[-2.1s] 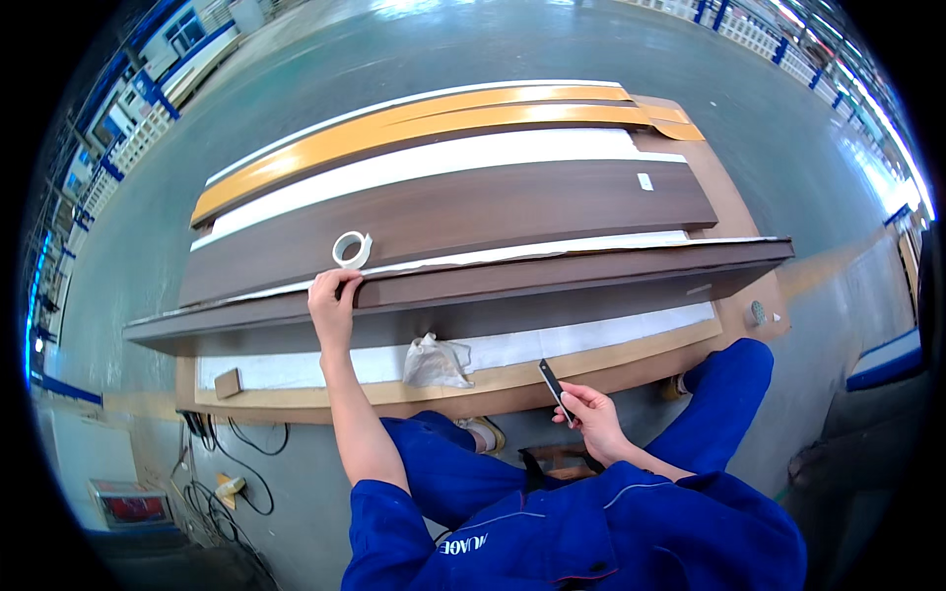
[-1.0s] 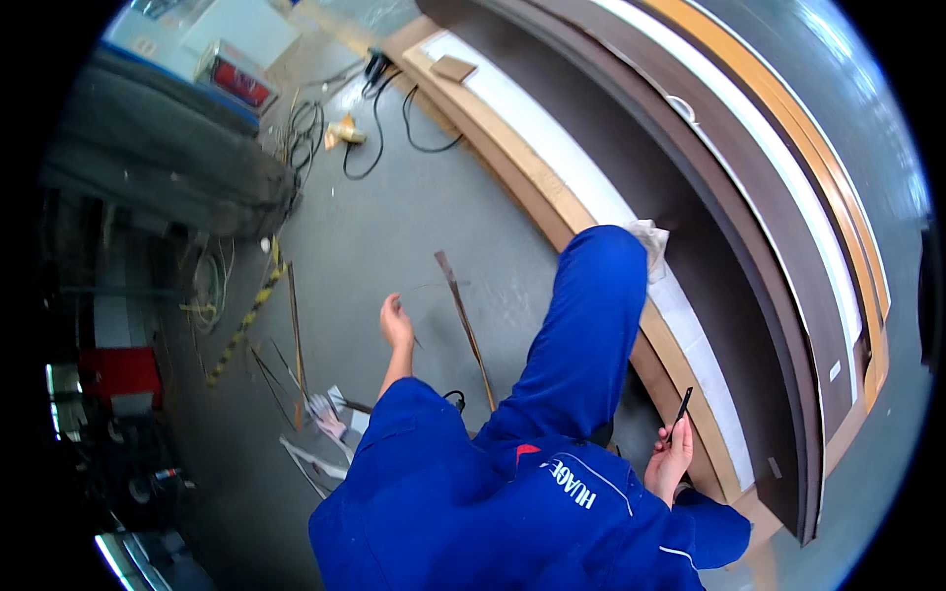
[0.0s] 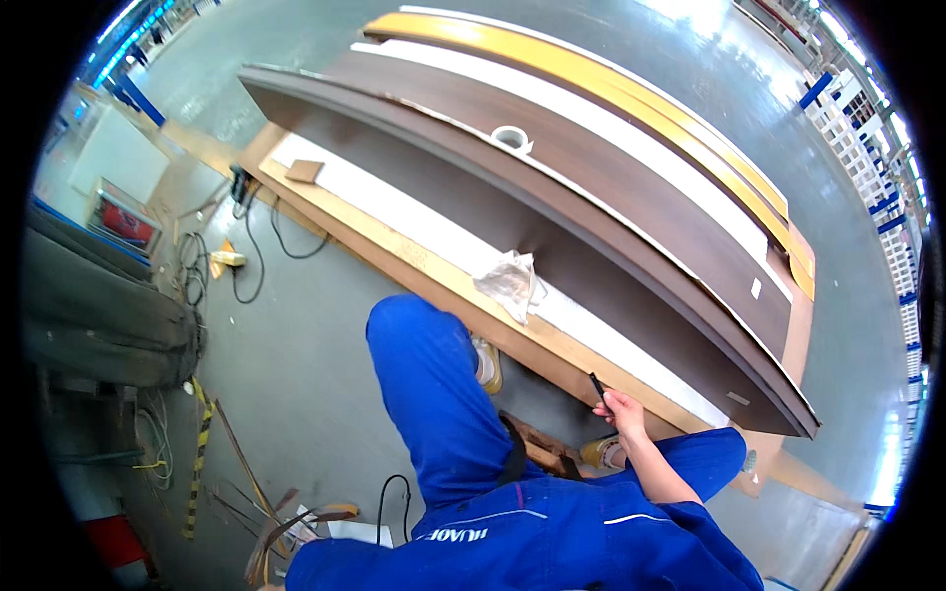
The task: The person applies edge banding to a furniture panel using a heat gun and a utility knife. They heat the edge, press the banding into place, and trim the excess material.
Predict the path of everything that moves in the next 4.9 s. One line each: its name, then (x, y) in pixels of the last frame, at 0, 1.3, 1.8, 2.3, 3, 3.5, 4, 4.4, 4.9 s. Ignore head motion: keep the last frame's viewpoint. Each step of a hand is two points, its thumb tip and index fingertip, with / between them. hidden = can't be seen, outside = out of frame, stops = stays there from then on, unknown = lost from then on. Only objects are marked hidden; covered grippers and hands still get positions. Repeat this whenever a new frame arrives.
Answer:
black utility knife: (600, 393) (554, 382) (523, 312) (520, 305) stops
white cloth rag: (510, 284) (515, 294) (462, 251) (397, 275) (400, 244) (406, 239) stops
left hand: (336, 502)/(333, 503) (494, 290)/(495, 280) (441, 246)/(438, 241) (387, 287)/(383, 282) (379, 212)/(382, 215) (379, 237)/(379, 230) (378, 247)/(379, 236) (378, 250)/(379, 242) (381, 254)/(382, 249)
right hand: (605, 394)/(600, 392) (568, 389)/(565, 391) (537, 318)/(541, 315) (406, 288)/(407, 283) (546, 335)/(553, 339) (550, 338)/(553, 335) (532, 316)/(535, 313) (524, 315)/(527, 312) (519, 316)/(522, 311)

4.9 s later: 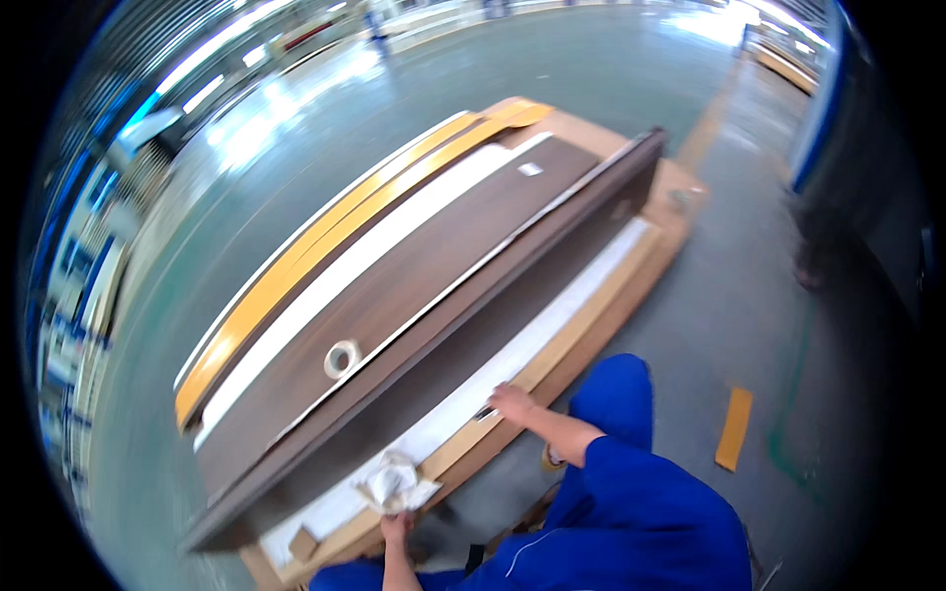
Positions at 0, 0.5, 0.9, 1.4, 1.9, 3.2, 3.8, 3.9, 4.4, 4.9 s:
black utility knife: (486, 412) (488, 411) (497, 409) (460, 429) (346, 418) (351, 397) (325, 412) (322, 417) (295, 440) (264, 468)
left hand: (404, 509)/(400, 506) (409, 508)/(402, 506) (417, 501)/(409, 502) (390, 499)/(379, 499) (368, 523)/(369, 517) (338, 548)/(339, 547) stops
right hand: (501, 408)/(497, 404) (503, 403)/(502, 399) (517, 398)/(512, 393) (491, 415)/(492, 411) (396, 420)/(395, 407) (381, 379)/(383, 367) (357, 395)/(357, 384) (353, 400)/(353, 388) (324, 424)/(325, 412) (289, 455)/(289, 445)

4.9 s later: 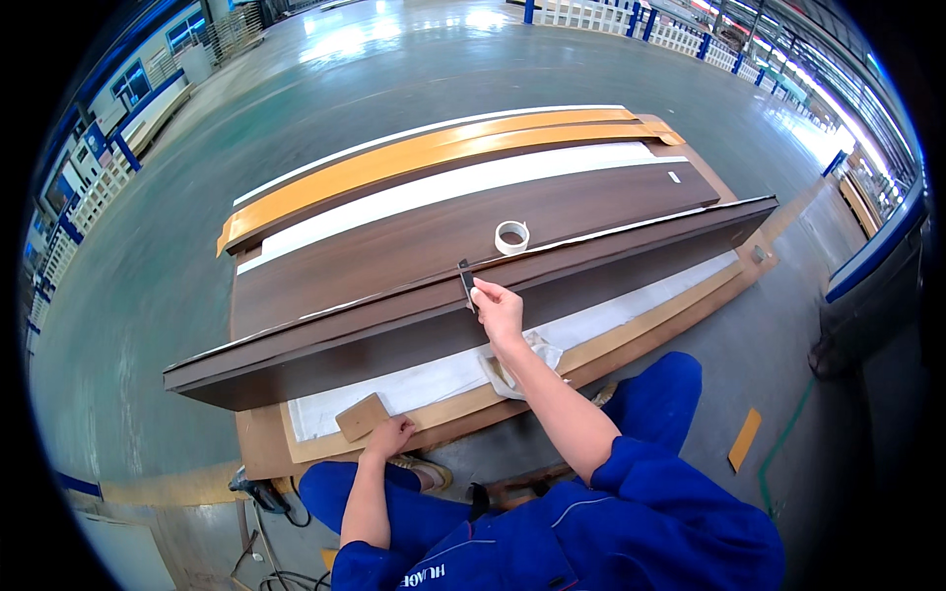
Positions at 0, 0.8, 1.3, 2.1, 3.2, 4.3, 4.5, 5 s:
black utility knife: (469, 285) (434, 302) (567, 343) (512, 338) (510, 374) (509, 366) (472, 305) (456, 288)
left hand: (412, 427)/(410, 427) (410, 417)/(411, 415) (466, 326)/(461, 309) (416, 291)/(414, 287) (418, 283)/(419, 278) (367, 301)/(362, 292) (357, 306)/(353, 298) (410, 290)/(402, 285)
right hand: (471, 290)/(471, 282) (446, 304)/(445, 292) (573, 362)/(574, 341) (519, 347)/(518, 331) (515, 383)/(513, 370) (512, 373)/(511, 360) (480, 311)/(477, 299) (462, 293)/(461, 283)

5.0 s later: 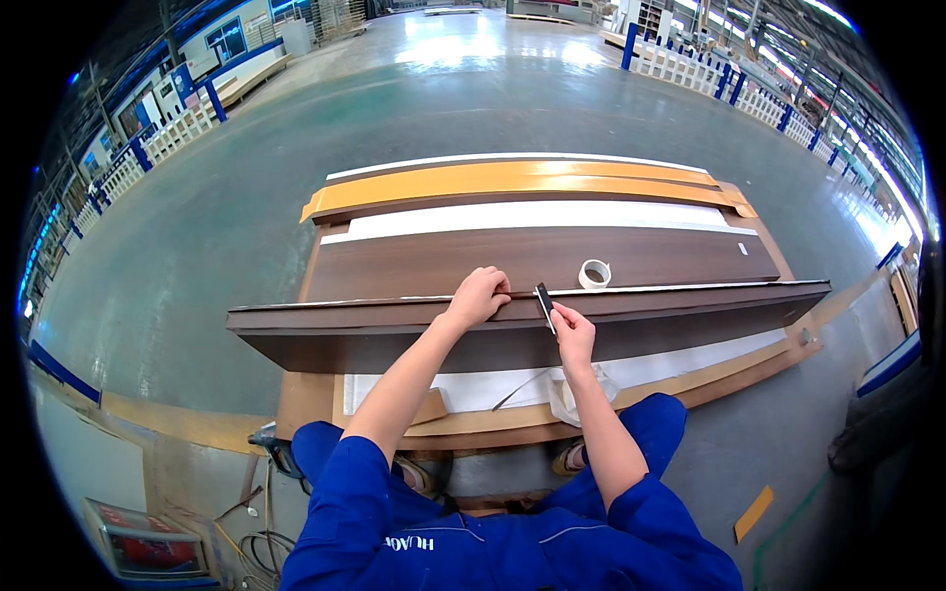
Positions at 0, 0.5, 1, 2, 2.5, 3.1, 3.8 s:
black utility knife: (547, 307) (541, 306) (519, 307) (440, 314) (394, 316) (356, 317) (327, 319)
left hand: (507, 299)/(501, 293) (508, 297)/(503, 291) (474, 300)/(469, 294) (399, 305)/(395, 296) (351, 306)/(350, 298) (321, 306)/(323, 299) (290, 310)/(287, 303)
right hand: (552, 312)/(552, 304) (544, 310)/(543, 303) (523, 308)/(521, 302) (443, 316)/(442, 309) (397, 320)/(399, 312) (358, 322)/(361, 315) (328, 322)/(331, 315)

